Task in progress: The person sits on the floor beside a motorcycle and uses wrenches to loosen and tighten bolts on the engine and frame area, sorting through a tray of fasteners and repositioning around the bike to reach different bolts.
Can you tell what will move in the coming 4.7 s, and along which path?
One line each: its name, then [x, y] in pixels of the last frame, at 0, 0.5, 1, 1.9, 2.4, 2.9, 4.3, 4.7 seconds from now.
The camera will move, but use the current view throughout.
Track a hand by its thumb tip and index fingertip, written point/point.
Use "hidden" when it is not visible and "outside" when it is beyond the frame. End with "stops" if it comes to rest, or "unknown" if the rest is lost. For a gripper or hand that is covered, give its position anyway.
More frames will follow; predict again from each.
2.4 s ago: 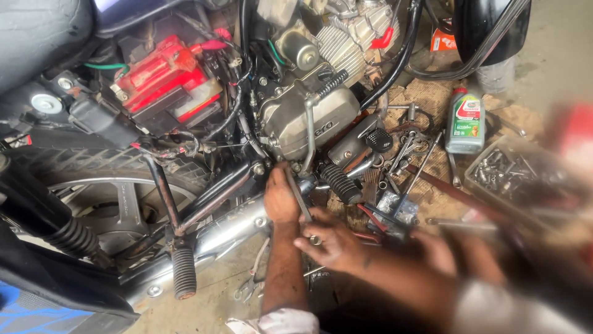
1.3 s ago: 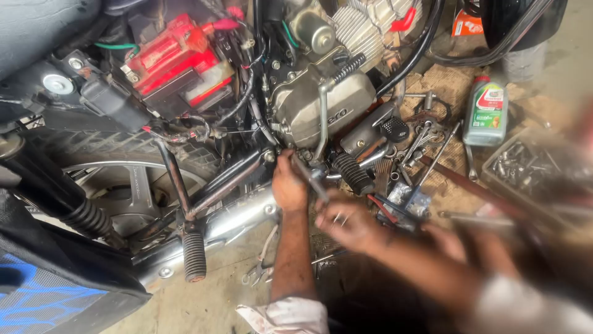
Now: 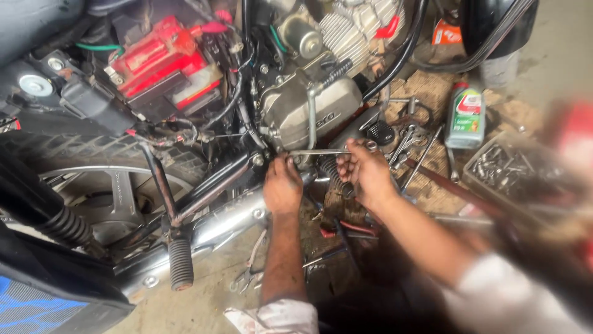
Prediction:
long steel ring spanner: [328, 151] [328, 158] [320, 170] [310, 179] [296, 188] [307, 186] [322, 159] [308, 175]
right hand: [346, 148]/[348, 154] [331, 172]/[336, 176] [329, 179]/[330, 177] [314, 205]/[321, 204] [291, 223]/[302, 220] [317, 201]/[321, 211] [327, 168]/[327, 177] [310, 207]/[313, 206]

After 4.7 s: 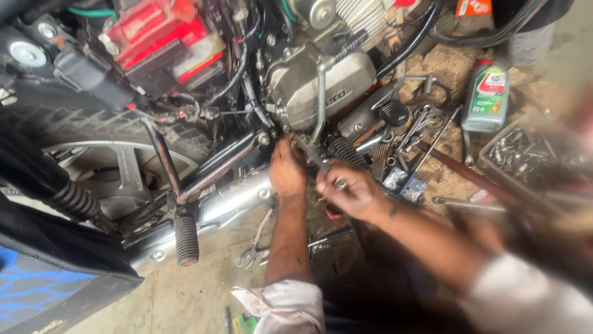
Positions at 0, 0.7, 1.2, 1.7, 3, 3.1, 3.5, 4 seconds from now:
long steel ring spanner: [317, 161] [330, 137] [310, 162] [336, 126] [304, 175] [313, 161] [303, 174] [314, 168]
right hand: [317, 194]/[321, 193] [353, 131]/[350, 138] [309, 200]/[317, 195] [365, 112]/[358, 130] [304, 219]/[313, 212] [319, 197]/[324, 194] [317, 192]/[323, 192] [330, 170]/[333, 177]

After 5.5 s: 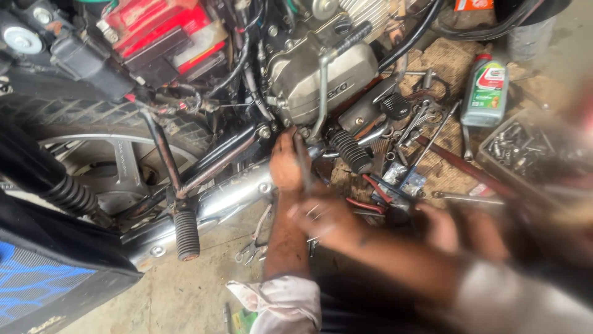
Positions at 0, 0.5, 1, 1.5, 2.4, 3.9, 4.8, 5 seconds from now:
long steel ring spanner: [305, 173] [341, 127] [314, 163] [338, 122] [302, 168] [331, 143] [324, 150] [295, 175]
right hand: [299, 204]/[306, 204] [366, 113]/[366, 128] [310, 201]/[326, 201] [361, 112]/[363, 125] [300, 205]/[309, 201] [330, 154]/[333, 162] [334, 172]/[338, 178] [284, 215]/[296, 211]

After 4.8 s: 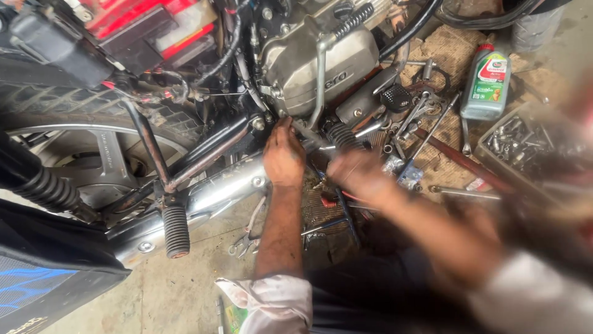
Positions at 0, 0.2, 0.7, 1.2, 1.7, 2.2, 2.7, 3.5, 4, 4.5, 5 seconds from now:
long steel ring spanner: [322, 145] [291, 171] [339, 117] [318, 144] [326, 145] [289, 164] [339, 121] [325, 136] [291, 161] [326, 132] [327, 149]
left hand: [289, 129]/[287, 120] [288, 131]/[287, 120] [290, 129]/[286, 119] [292, 129]/[289, 121] [286, 129]/[286, 121] [290, 130]/[289, 120] [289, 130]/[285, 120] [286, 126]/[283, 118] [286, 130]/[285, 120] [288, 126]/[285, 118] [319, 75]/[302, 25]
right hand: [332, 168]/[336, 174] [279, 213]/[292, 209] [367, 91]/[354, 109] [317, 146]/[312, 147] [318, 136]/[310, 125] [286, 161]/[283, 140] [334, 122]/[315, 117] [319, 132]/[305, 123] [291, 161]/[292, 142] [319, 134]/[305, 123] [318, 142]/[304, 127]

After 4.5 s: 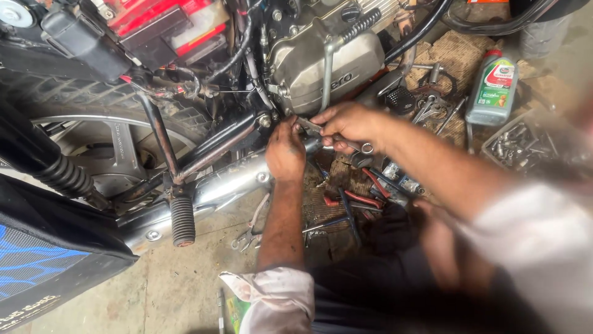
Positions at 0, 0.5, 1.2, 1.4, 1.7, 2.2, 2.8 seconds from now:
long steel ring spanner: [332, 135] [333, 151] [305, 158] [314, 162] [328, 169] [349, 149] [343, 150]
left hand: [295, 127]/[292, 119] [328, 78]/[314, 30] [368, 34]/outside [370, 31]/[368, 1] [372, 25]/outside [369, 31]/[370, 3] [367, 34]/[364, 16]
right hand: [325, 135]/[312, 124] [324, 143]/[311, 129] [297, 161]/[296, 143] [272, 175]/[287, 149] [310, 160]/[306, 145] [326, 137]/[313, 135] [324, 139]/[311, 130]

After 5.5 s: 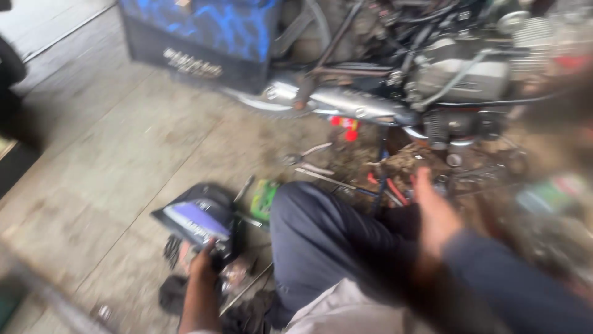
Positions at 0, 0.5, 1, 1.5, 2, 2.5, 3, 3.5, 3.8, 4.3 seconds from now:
black and purple motorcycle side cover: [199, 221] [277, 232] [365, 246] [405, 184] stops

